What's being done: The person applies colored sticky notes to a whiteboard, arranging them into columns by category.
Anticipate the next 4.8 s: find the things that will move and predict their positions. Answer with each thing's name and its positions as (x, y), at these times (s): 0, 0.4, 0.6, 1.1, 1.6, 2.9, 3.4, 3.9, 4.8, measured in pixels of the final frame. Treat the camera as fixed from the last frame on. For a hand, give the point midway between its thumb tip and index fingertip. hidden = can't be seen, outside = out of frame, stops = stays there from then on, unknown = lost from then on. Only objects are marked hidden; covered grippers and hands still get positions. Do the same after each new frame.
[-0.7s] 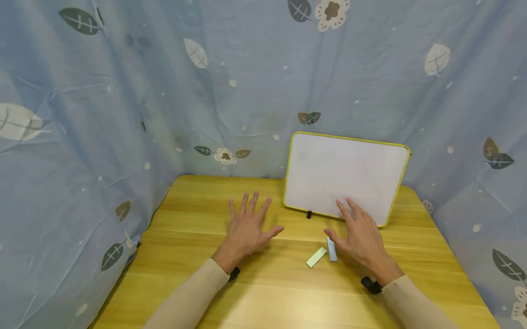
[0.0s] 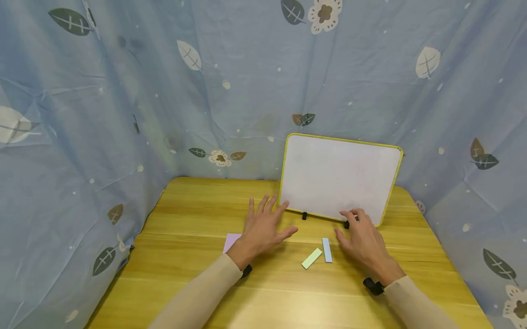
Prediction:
yellow-framed whiteboard: (340, 179) (340, 179) (340, 179) (339, 179) (340, 179) (316, 178) (306, 178) (297, 179) (289, 182)
left hand: (291, 215) (302, 220) (306, 222) (309, 223) (309, 221) (289, 222) (281, 222) (274, 224) (267, 229)
right hand: (337, 221) (341, 224) (343, 226) (343, 227) (343, 227) (326, 224) (315, 225) (308, 226) (304, 230)

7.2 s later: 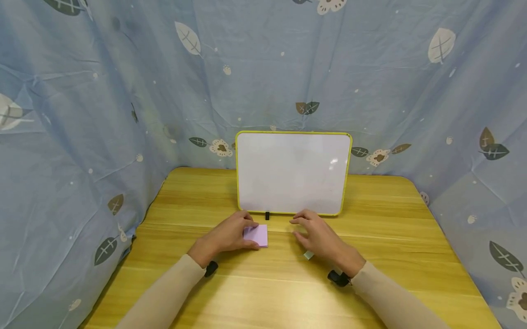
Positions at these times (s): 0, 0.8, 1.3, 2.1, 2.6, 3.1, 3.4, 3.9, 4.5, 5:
purple sticky note pad: (256, 236) (268, 241) (269, 240) (269, 240) (268, 243) (269, 247) (268, 249) (268, 252) (268, 250) (268, 246)
left hand: (256, 237) (267, 241) (262, 241) (260, 242) (260, 240) stops
right hand: (289, 229) (271, 247) (270, 247) (267, 247) (267, 245) (269, 244) (271, 241) (270, 236) (272, 231) (272, 228)

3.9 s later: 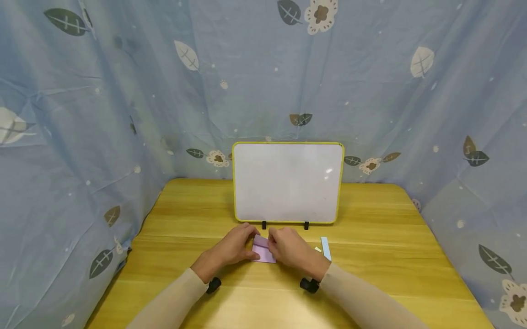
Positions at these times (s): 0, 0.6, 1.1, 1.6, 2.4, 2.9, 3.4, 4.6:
purple sticky note: (261, 241) (263, 238) (264, 236) (265, 234) (267, 232) (267, 232) (267, 231) (271, 203)
right hand: (267, 244) (268, 239) (268, 236) (270, 233) (271, 232) (271, 230) (271, 229) (275, 209)

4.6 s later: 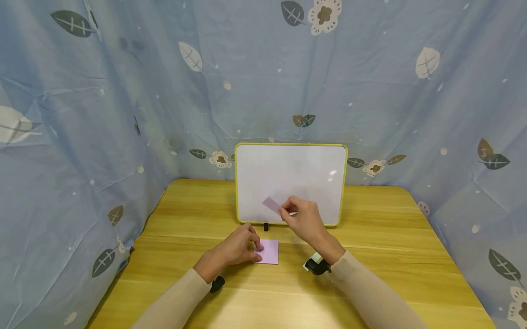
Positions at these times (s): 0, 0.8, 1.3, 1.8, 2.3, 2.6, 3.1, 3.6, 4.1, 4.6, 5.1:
purple sticky note: (273, 205) (268, 185) (266, 176) (263, 168) (261, 161) stops
left hand: (258, 256) (259, 237) (248, 193) (241, 156) (244, 146) stops
right hand: (277, 211) (273, 196) (269, 186) (264, 178) (262, 172) (260, 171) (259, 170) (259, 171) (257, 171) (250, 170) (247, 170)

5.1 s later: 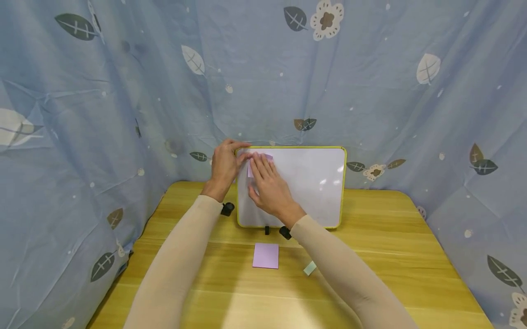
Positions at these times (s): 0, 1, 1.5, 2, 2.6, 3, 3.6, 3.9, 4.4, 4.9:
left hand: (248, 148) (249, 149) (251, 151) (250, 152) (249, 154) (251, 154) (248, 172) (254, 193) (261, 233) (257, 254)

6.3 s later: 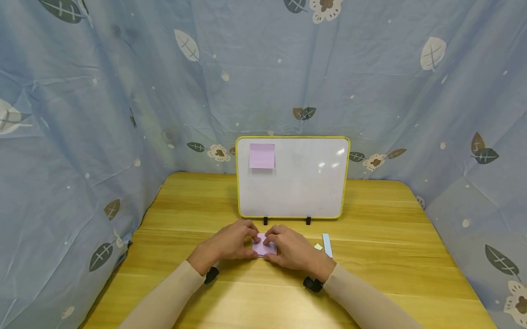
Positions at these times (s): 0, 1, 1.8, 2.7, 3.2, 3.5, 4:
purple sticky note: (264, 244) (262, 241) (264, 236) (265, 233) (268, 230) (271, 228) (273, 225)
right hand: (261, 253) (263, 245) (268, 238) (269, 235) (272, 231) (275, 227) (277, 224)

